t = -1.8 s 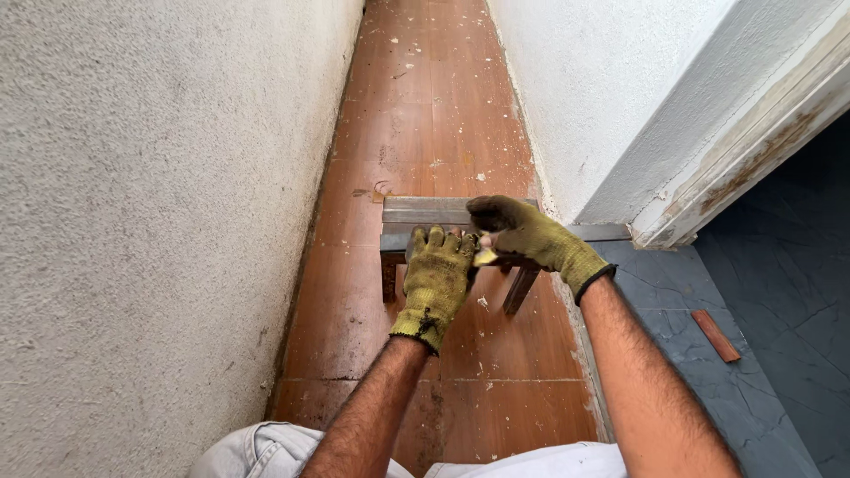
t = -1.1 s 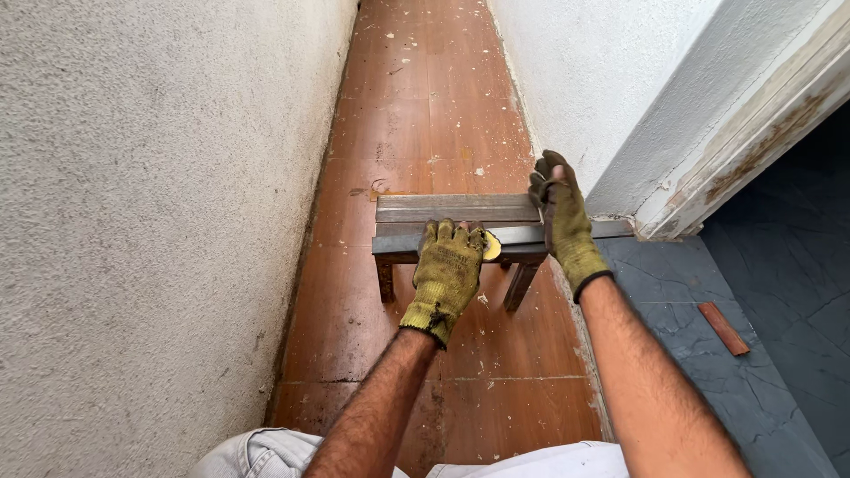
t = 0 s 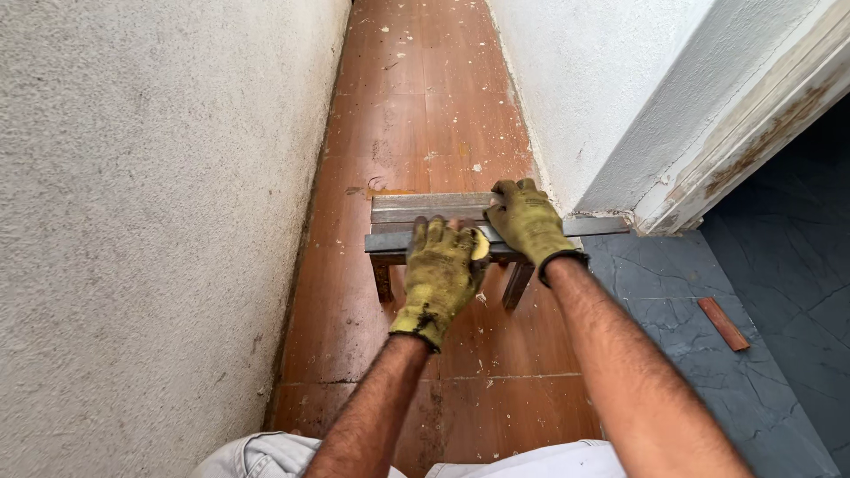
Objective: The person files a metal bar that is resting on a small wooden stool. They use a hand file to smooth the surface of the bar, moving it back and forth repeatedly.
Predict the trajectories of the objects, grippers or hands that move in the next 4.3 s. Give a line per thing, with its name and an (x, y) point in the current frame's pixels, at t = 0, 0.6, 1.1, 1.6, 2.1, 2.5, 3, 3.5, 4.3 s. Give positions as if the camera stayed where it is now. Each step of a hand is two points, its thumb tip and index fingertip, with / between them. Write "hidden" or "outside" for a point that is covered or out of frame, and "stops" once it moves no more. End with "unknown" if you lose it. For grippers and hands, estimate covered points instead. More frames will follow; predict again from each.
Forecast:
small round sanding disc: (478, 244) (462, 239) (454, 241) (437, 241) (446, 247) (444, 239) (465, 242) (452, 246) (460, 251)
left hand: (483, 260)/(465, 226) (469, 254)/(445, 224) (466, 251)/(435, 222) (447, 254)/(417, 227) (455, 257)/(432, 233) (455, 252)/(432, 224) (473, 261)/(452, 229) (461, 261)/(437, 227) (464, 266)/(446, 233)
right hand: (489, 213)/(495, 195) (497, 205)/(516, 194) (488, 207)/(510, 191) (468, 210)/(486, 200) (470, 212)/(478, 202) (470, 207)/(479, 199) (462, 212)/(477, 195) (465, 210)/(477, 196) (470, 208)/(477, 198)

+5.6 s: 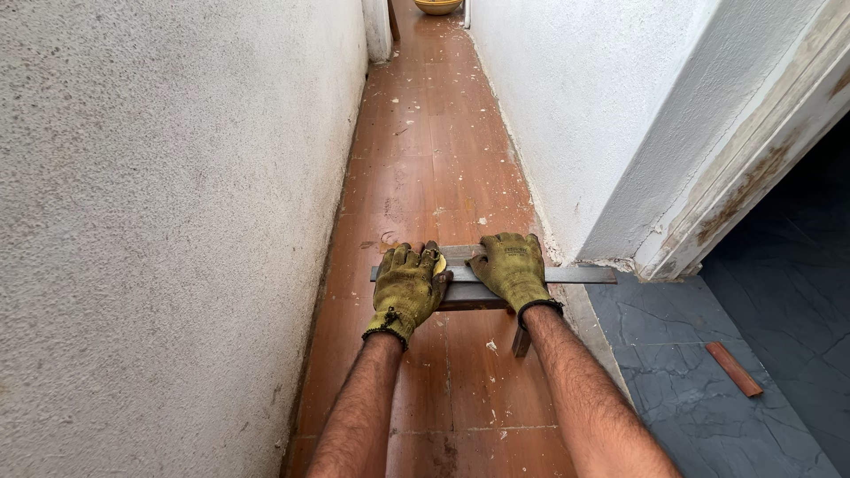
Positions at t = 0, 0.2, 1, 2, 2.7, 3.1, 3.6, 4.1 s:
flat metal bar: (494, 274) (493, 274) (506, 275) (509, 278) stops
small round sanding disc: (438, 266) (439, 263) (451, 264) (473, 282) (469, 283) stops
left hand: (447, 271)/(430, 244) (448, 271)/(434, 242) (457, 272)/(442, 244) (486, 292)/(472, 263) (479, 291)/(464, 259) (477, 292)/(460, 258) (478, 299)/(465, 268) (476, 296)/(465, 265)

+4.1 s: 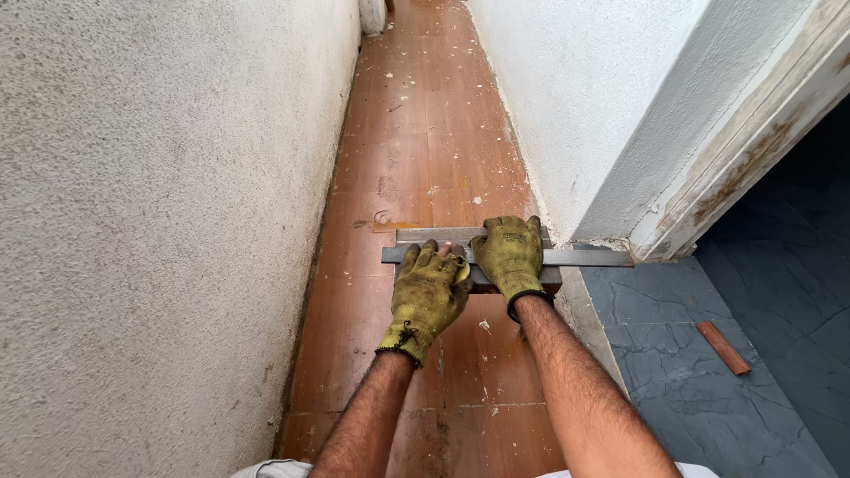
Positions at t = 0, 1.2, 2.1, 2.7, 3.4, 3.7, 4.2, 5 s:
small round sanding disc: (461, 268) (467, 267) (467, 267) (468, 264) (456, 259) (448, 263) (430, 263) (464, 266)
left hand: (469, 275)/(457, 244) (472, 278)/(460, 252) (473, 273)/(459, 250) (475, 278)/(463, 252) (463, 274)/(449, 241) (457, 272)/(443, 244) (444, 274)/(422, 240) (466, 284)/(470, 257)

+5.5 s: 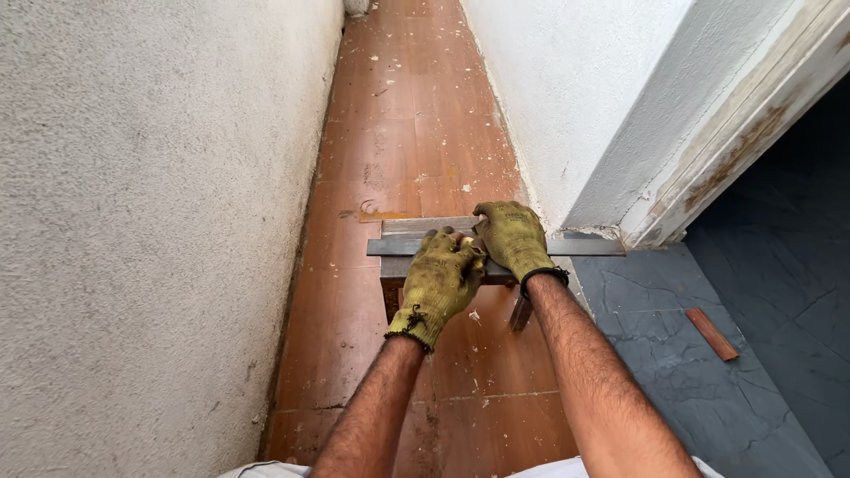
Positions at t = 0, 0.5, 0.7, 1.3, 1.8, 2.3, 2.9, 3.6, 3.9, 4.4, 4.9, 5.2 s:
small round sanding disc: (469, 248) (471, 243) (468, 243) (468, 243) (470, 240) (465, 241) (461, 238) (445, 238) (448, 246) (445, 239) (464, 242) (455, 241)
left hand: (479, 265)/(475, 243) (478, 261)/(465, 236) (481, 256)/(471, 239) (471, 258)/(466, 244) (482, 264)/(471, 241) (476, 258)/(466, 241) (478, 255)/(466, 236) (462, 260)/(451, 234) (457, 264)/(455, 241) (463, 258)/(450, 233) (472, 269)/(468, 243) (470, 263)/(463, 238)

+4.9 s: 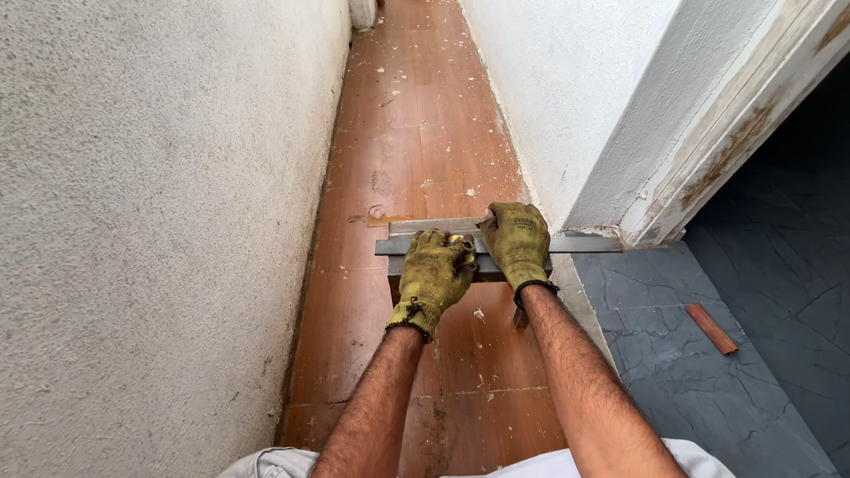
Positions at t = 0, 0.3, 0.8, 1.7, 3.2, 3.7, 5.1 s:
flat metal bar: (498, 244) (495, 246) (494, 245) (491, 244) (492, 245) (488, 245) (477, 245)
small round sanding disc: (461, 242) (453, 240) (465, 245) (450, 248) (453, 255) (522, 253) (440, 266)
left hand: (469, 267)/(465, 243) (467, 261)/(460, 238) (471, 268)/(466, 247) (463, 271)/(436, 210) (446, 280)/(410, 233) (423, 250)/(408, 233) (399, 256)/(395, 240)
right hand: (489, 218)/(493, 212) (489, 221)/(493, 217) (487, 218)/(491, 214) (447, 243)/(449, 220) (445, 271)/(453, 245) (504, 261)/(514, 243) (439, 279)/(436, 256)

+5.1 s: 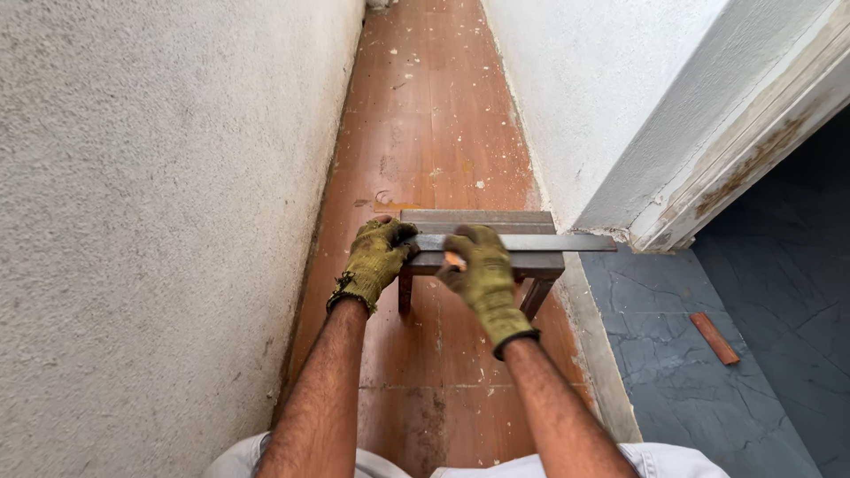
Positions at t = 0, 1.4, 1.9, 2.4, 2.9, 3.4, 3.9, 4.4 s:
small round sanding disc: (454, 260) (551, 254) (582, 258) (454, 265) (420, 255) (532, 252) (613, 257) (689, 262)
left hand: (414, 247)/(410, 231) (414, 249)/(411, 233) (412, 249)/(409, 233) (412, 246)/(409, 232) (411, 243)/(409, 233) (415, 249)/(412, 233) (413, 248)/(410, 233) (480, 249)/(479, 228)
right hand: (452, 273)/(452, 249) (530, 260)/(544, 245) (564, 266)/(573, 246) (453, 279)/(448, 249) (422, 267)/(428, 240) (514, 258)/(526, 242) (625, 269)/(644, 261) (740, 253)/(689, 244)

